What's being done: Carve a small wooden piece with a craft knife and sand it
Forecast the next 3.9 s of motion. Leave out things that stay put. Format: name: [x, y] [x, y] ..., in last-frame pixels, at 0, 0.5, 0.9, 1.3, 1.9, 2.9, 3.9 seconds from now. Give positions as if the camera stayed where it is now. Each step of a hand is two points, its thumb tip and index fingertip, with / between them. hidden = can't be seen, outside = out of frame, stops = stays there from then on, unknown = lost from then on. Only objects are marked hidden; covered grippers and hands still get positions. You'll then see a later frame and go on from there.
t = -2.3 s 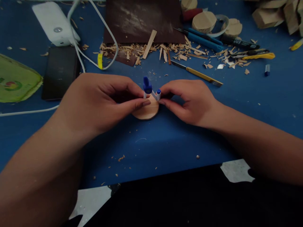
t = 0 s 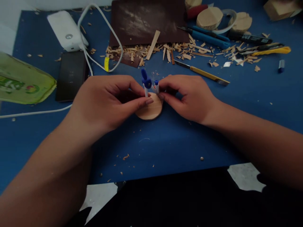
round wooden disc with a small nub: [150, 108] [151, 107] [150, 107] [150, 106] [149, 103] [144, 108] [139, 93]
blue and white drawing compass: [149, 85] [147, 88] [147, 85] [137, 85] [164, 68] [157, 68] [157, 68]
yellow-handled craft knife: [202, 72] [202, 72] [202, 72] [202, 72] [202, 72] [198, 59] [187, 77]
left hand: [152, 101]/[148, 99] [153, 102]/[147, 99] [153, 101]/[146, 99] [152, 100]/[142, 101] [159, 110]/[153, 83] [163, 138]/[153, 71] [161, 114]/[143, 69]
right hand: [160, 95]/[155, 94] [163, 98]/[157, 97] [162, 96]/[155, 95] [169, 89]/[160, 89] [176, 74]/[174, 82] [202, 66]/[201, 63] [180, 90]/[176, 92]

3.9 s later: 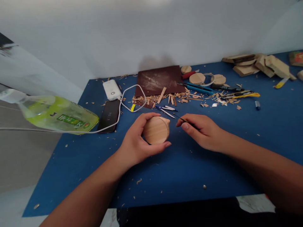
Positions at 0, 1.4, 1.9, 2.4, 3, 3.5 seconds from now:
yellow-handled craft knife: [185, 121] [173, 124] [177, 125] [174, 127] stops
right hand: [181, 129]/[179, 129] [173, 128]/[179, 128] [177, 127]/[181, 128] [171, 130]/[177, 129] stops

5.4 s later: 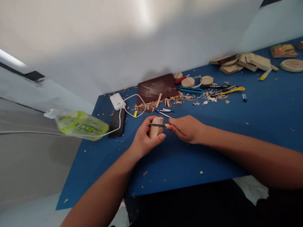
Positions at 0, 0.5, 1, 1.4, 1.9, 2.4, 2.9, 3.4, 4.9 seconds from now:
yellow-handled craft knife: [167, 125] [171, 117] [178, 107] [174, 111] [173, 116] [174, 117] stops
black smartphone: [117, 124] [117, 124] [117, 124] [117, 124] [119, 121] [121, 120] [125, 121] [125, 125] [121, 126]
left hand: [165, 135]/[158, 120] [164, 132]/[153, 118] [164, 134]/[154, 119] [151, 125]/[142, 117] unknown
right hand: [166, 126]/[172, 127] [170, 118]/[176, 121] [177, 109]/[183, 111] [175, 114]/[181, 117] [174, 119]/[181, 122] [175, 120]/[181, 121] [175, 121]/[181, 122] stops

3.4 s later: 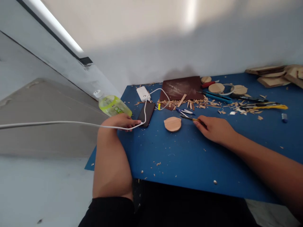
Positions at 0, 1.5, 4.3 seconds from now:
left hand: [137, 123]/[133, 125] [143, 113]/[139, 122] [153, 110]/[149, 103]

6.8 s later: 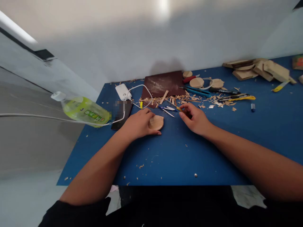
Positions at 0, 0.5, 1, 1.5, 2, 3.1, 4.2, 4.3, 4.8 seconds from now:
round wooden disc with a small nub: [156, 123] [155, 121] [158, 129] [163, 132] [163, 135] [149, 120] [160, 127] [161, 127] [156, 122]
yellow-handled craft knife: [178, 108] [175, 117] [170, 128] [170, 136] [172, 134] [173, 118] [172, 121] [172, 121] [175, 117]
left hand: [161, 134]/[157, 119] [164, 136]/[161, 117] [167, 140]/[165, 125] [171, 144]/[169, 129] [172, 146]/[168, 134] [158, 128]/[155, 120] [167, 127]/[169, 132] [168, 125]/[170, 131] [165, 130]/[158, 123]
right hand: [180, 114]/[180, 109] [177, 121]/[173, 120] [172, 134]/[170, 133] [171, 140]/[174, 146] [170, 137]/[177, 143] [173, 118]/[179, 127] [171, 124]/[176, 132] [171, 124]/[177, 131] [172, 119]/[178, 128]

